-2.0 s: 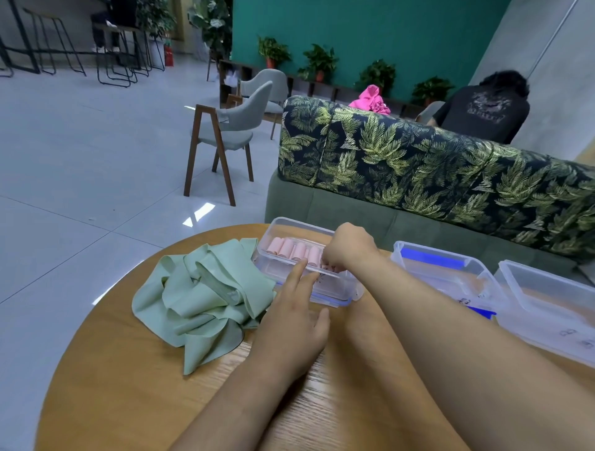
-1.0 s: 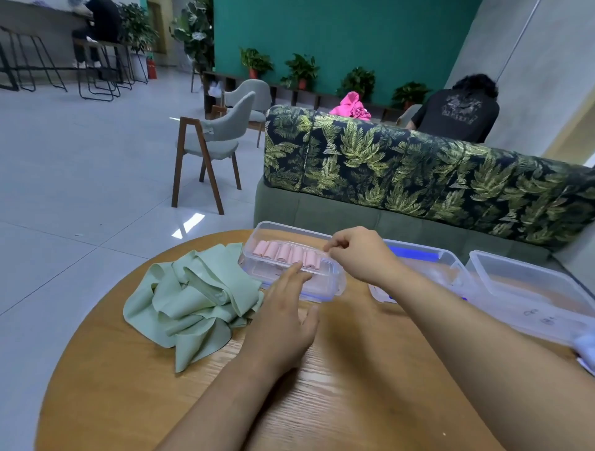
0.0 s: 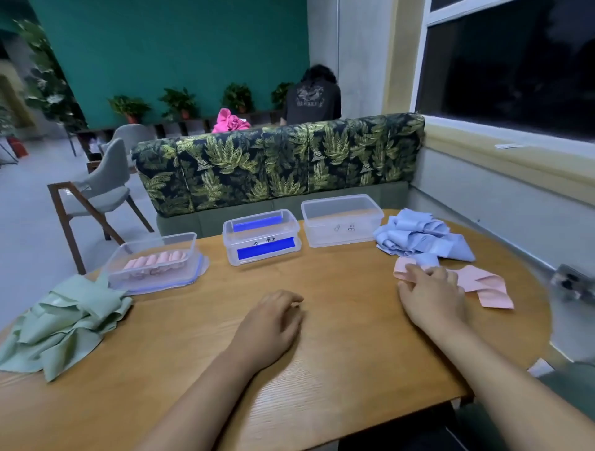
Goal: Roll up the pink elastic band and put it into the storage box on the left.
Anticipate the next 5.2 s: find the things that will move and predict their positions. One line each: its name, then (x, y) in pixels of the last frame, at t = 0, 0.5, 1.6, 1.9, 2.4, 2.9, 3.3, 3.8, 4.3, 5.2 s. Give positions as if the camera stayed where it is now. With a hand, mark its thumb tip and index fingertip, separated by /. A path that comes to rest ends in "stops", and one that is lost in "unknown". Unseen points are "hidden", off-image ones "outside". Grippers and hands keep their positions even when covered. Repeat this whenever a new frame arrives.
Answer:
pink 15 lb elastic band: (468, 278) (389, 300) (287, 325) (287, 325) (287, 325) (287, 325) (288, 325) (294, 338) stops
left hand: (301, 312)/(303, 302) (291, 310)/(293, 292) (219, 279)/(243, 277) (228, 281)/(246, 280) (270, 329)/(275, 321) (269, 374)/(280, 351) (270, 378)/(279, 360) (303, 418)/(301, 394) (297, 400)/(299, 395) (303, 414)/(302, 402)
right hand: (403, 283)/(408, 270) (321, 286)/(315, 278) (293, 253)/(282, 240) (297, 266)/(288, 256) (314, 322)/(305, 319) (324, 383)/(318, 372) (316, 388)/(312, 379) (326, 403)/(326, 404) (323, 398)/(322, 397) (324, 402)/(322, 404)

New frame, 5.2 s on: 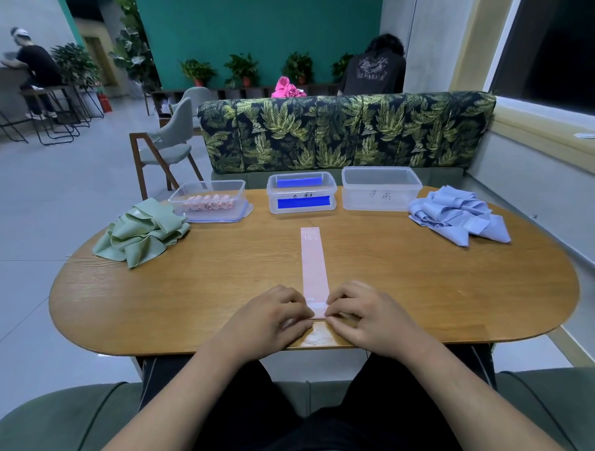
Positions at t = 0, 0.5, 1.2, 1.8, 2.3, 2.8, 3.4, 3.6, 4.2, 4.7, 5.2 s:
pink 15 lb elastic band: (314, 273) (314, 272) (314, 267) (313, 263) (313, 260) (312, 255) (312, 252) stops
left hand: (311, 321)/(312, 316) (309, 317)/(316, 310) (305, 314)/(315, 301) (306, 309)/(312, 285) (306, 309)/(311, 281) (310, 288)/(311, 268) (288, 272)/(301, 258) (287, 266)/(301, 257) (310, 264)/(307, 257) (307, 250)/(312, 246) (298, 253)/(307, 246)
right hand: (330, 317)/(329, 319) (335, 316)/(324, 317) (333, 307)/(320, 302) (339, 304)/(323, 295) (332, 299)/(324, 280) (340, 298)/(321, 279) (335, 280)/(320, 272) (332, 271)/(319, 266) (339, 239)/(327, 244) (339, 244)/(321, 250) (335, 249)/(319, 244)

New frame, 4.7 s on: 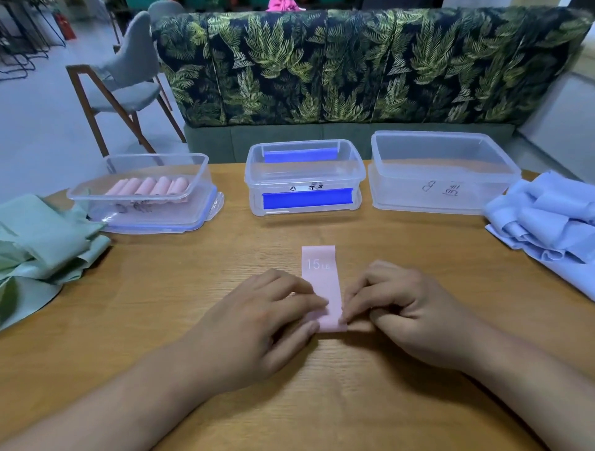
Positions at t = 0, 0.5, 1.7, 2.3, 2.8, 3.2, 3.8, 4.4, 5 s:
pink 15 lb elastic band: (323, 290) (322, 283) (321, 264) (323, 251) (332, 262) (350, 277) (349, 267) (339, 256) (163, 219)
left hand: (315, 323)/(323, 307) (296, 320)/(313, 306) (301, 317)/(322, 286) (316, 256)/(313, 246) (321, 260)/(323, 245) (340, 269)/(332, 249) (358, 293)/(349, 232) (350, 281)/(339, 224) (156, 241)/(146, 182)
right hand: (377, 309)/(342, 322) (364, 300)/(336, 300) (361, 283)/(333, 265) (370, 276)/(348, 249) (374, 264)/(354, 242) (364, 281)/(354, 269) (359, 267)/(346, 258) (344, 262)/(338, 244) (142, 207)/(166, 201)

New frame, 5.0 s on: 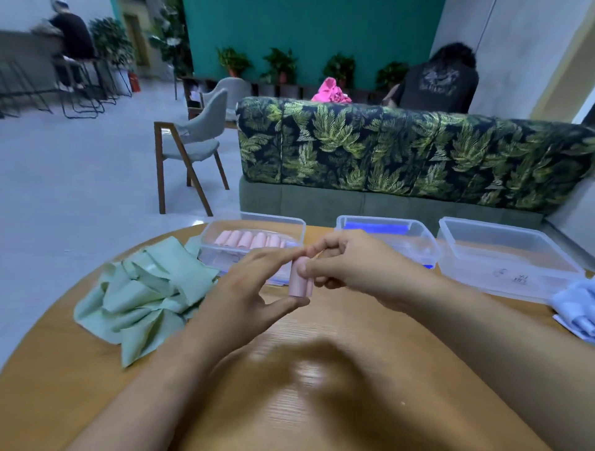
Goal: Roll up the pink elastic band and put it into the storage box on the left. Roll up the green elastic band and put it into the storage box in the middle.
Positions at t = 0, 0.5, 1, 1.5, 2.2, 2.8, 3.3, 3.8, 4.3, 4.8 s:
pink 15 lb elastic band: (300, 278) (285, 232) (289, 246) stops
green 30 lb elastic band: hidden hidden hidden hidden hidden (189, 284) (214, 294) (395, 361) (440, 347) (409, 353)
folded green elastic band: hidden hidden hidden hidden hidden hidden hidden (241, 320) (253, 322) (253, 322)
left hand: (306, 298)/(302, 250) (255, 275)/(247, 252) (253, 283)/(245, 254) (253, 282)/(246, 253) (249, 279)/(249, 252) (138, 322)/(137, 275) (191, 322)/(197, 281) (342, 368)/(332, 326) (350, 357)/(345, 351) (340, 352)/(334, 327)
right hand: (300, 269)/(308, 265) (283, 229)/(288, 227) (297, 232)/(296, 233) (290, 229)/(297, 236) (304, 242)/(283, 243) (200, 311)/(191, 280) (260, 305)/(245, 298) (482, 351)/(468, 331) (526, 340)/(515, 321) (522, 363)/(507, 327)

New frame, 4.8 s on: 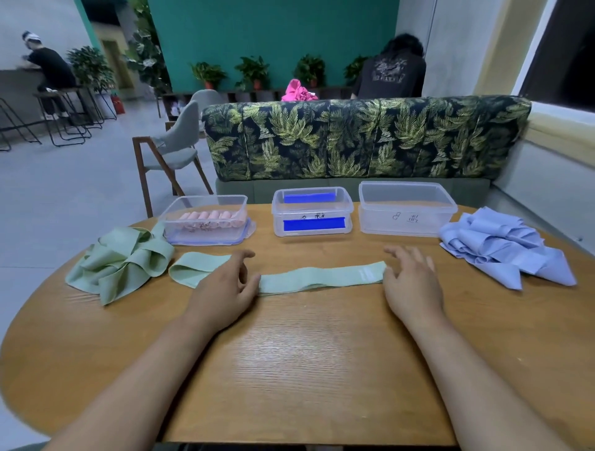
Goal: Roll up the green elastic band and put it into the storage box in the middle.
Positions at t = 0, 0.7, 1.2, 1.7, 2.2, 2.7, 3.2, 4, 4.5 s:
green 30 lb elastic band: (318, 278) (330, 293) (334, 306) (335, 312) (337, 316) (337, 320) (337, 319) (336, 312) (337, 310)
left hand: (258, 276)/(254, 261) (296, 286)/(301, 280) (299, 302)/(306, 291) (312, 362)/(319, 347) (335, 383)/(335, 374) (329, 385)/(335, 382) (332, 383)/(336, 380) (329, 377)/(334, 349) (324, 371)/(332, 351)
right hand: (393, 271)/(385, 249) (374, 284)/(380, 304) (355, 335)/(347, 336) (352, 376)/(352, 374) (355, 383)/(354, 378) (354, 382)/(351, 384) (353, 382)/(351, 383) (356, 369)/(347, 363) (357, 359)/(343, 346)

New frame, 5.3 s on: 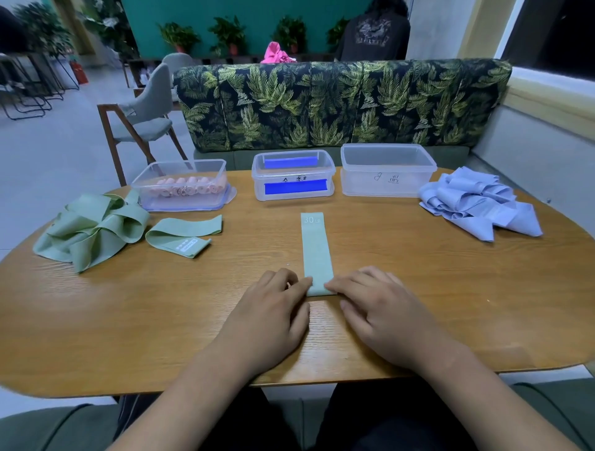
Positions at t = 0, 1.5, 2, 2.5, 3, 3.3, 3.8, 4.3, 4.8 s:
green 30 lb elastic band: (317, 255) (315, 252) (315, 252) (316, 251) (316, 246) (316, 246) (315, 243) (313, 236) (313, 233)
left hand: (307, 303)/(311, 277) (293, 265)/(303, 244) (308, 263)/(304, 243) (309, 263)/(312, 259) (309, 277)/(310, 274) (306, 276)/(310, 272) (306, 270)/(308, 255) (304, 259)/(306, 248) (302, 247)/(306, 243)
right hand: (344, 301)/(329, 288) (332, 283)/(325, 275) (332, 284)/(325, 275) (334, 281)/(325, 272) (334, 268)/(320, 255) (340, 271)/(329, 263) (329, 264)/(324, 253) (328, 252)/(322, 250) (330, 254)/(332, 242)

